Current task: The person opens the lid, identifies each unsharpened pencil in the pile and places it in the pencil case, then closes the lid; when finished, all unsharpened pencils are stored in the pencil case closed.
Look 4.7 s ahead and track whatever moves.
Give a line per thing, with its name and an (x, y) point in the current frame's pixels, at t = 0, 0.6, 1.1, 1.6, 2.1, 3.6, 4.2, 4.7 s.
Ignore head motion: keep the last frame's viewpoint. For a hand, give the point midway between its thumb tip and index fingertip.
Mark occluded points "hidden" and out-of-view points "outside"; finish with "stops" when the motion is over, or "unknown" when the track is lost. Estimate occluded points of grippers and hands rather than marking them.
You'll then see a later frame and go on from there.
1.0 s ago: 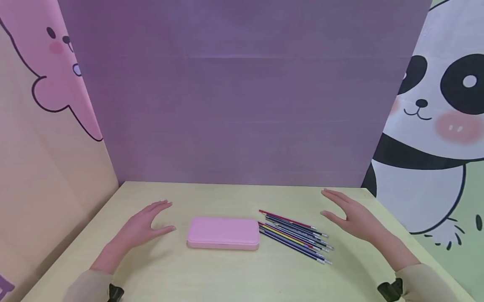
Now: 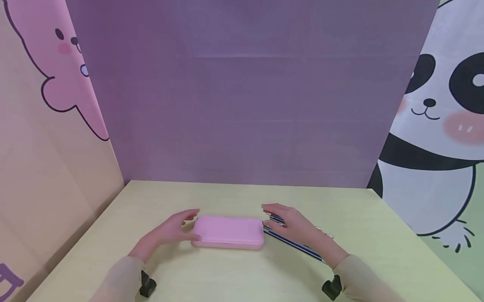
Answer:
right hand: (271, 213) (256, 220) (255, 228) (253, 229) (246, 228) (248, 224) (260, 226) (265, 227)

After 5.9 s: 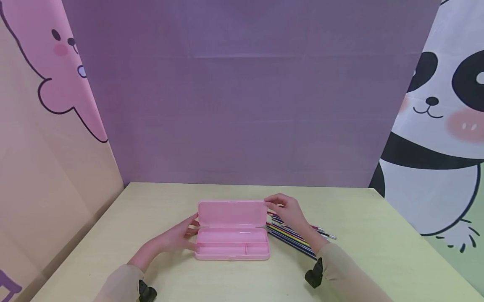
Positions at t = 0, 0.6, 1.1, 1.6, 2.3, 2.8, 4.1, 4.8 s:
right hand: (273, 201) (274, 200) (269, 215) (269, 226) (270, 228) (269, 227) (308, 210) (318, 220)

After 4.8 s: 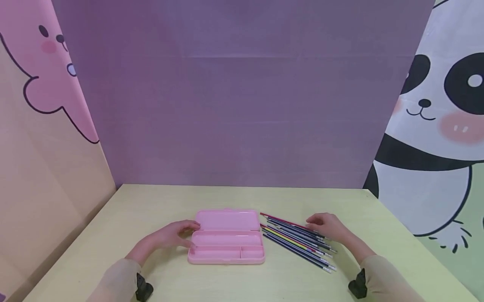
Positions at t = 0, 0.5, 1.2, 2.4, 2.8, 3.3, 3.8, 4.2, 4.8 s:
red striped pencil: (290, 222) (290, 223) (293, 223) (293, 214) (279, 215) (257, 218) (237, 229) (229, 236) (225, 238)
right hand: (313, 222) (317, 227) (313, 226) (318, 216) (306, 217) (286, 219) (268, 227) (258, 231) (253, 235)

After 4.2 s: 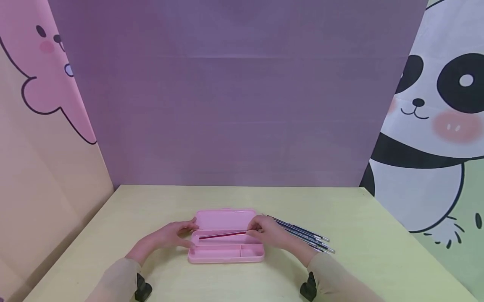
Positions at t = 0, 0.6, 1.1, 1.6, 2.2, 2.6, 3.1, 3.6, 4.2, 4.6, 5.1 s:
right hand: (257, 229) (252, 234) (253, 230) (262, 220) (283, 215) (294, 217) (304, 222) (312, 230) (317, 234) (318, 237) (319, 232)

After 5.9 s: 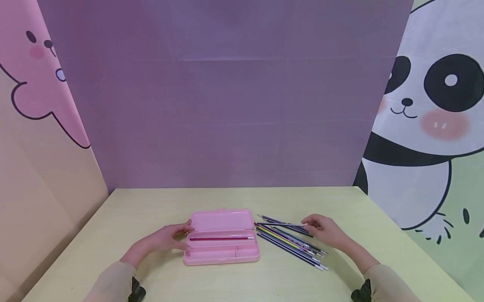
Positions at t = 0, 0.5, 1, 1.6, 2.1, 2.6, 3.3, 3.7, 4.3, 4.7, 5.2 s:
dark blue striped pencil: (284, 224) (284, 223) (274, 222) (255, 225) (235, 228) (221, 237) (220, 242) stops
right hand: (311, 223) (309, 221) (299, 222) (282, 223) (264, 226) (252, 232) (247, 238) (249, 238) (251, 234) (254, 228) (267, 219)

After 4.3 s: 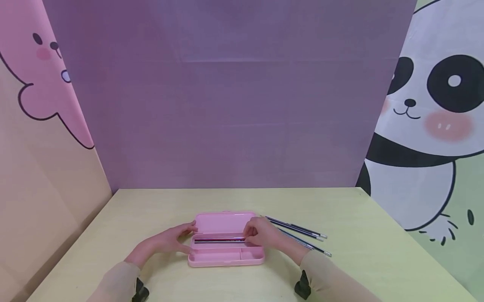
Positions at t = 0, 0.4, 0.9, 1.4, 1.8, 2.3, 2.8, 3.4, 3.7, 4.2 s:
right hand: (254, 235) (257, 228) (270, 219) (284, 216) (293, 221) (300, 229) (304, 236) (304, 237) (304, 239) (305, 241)

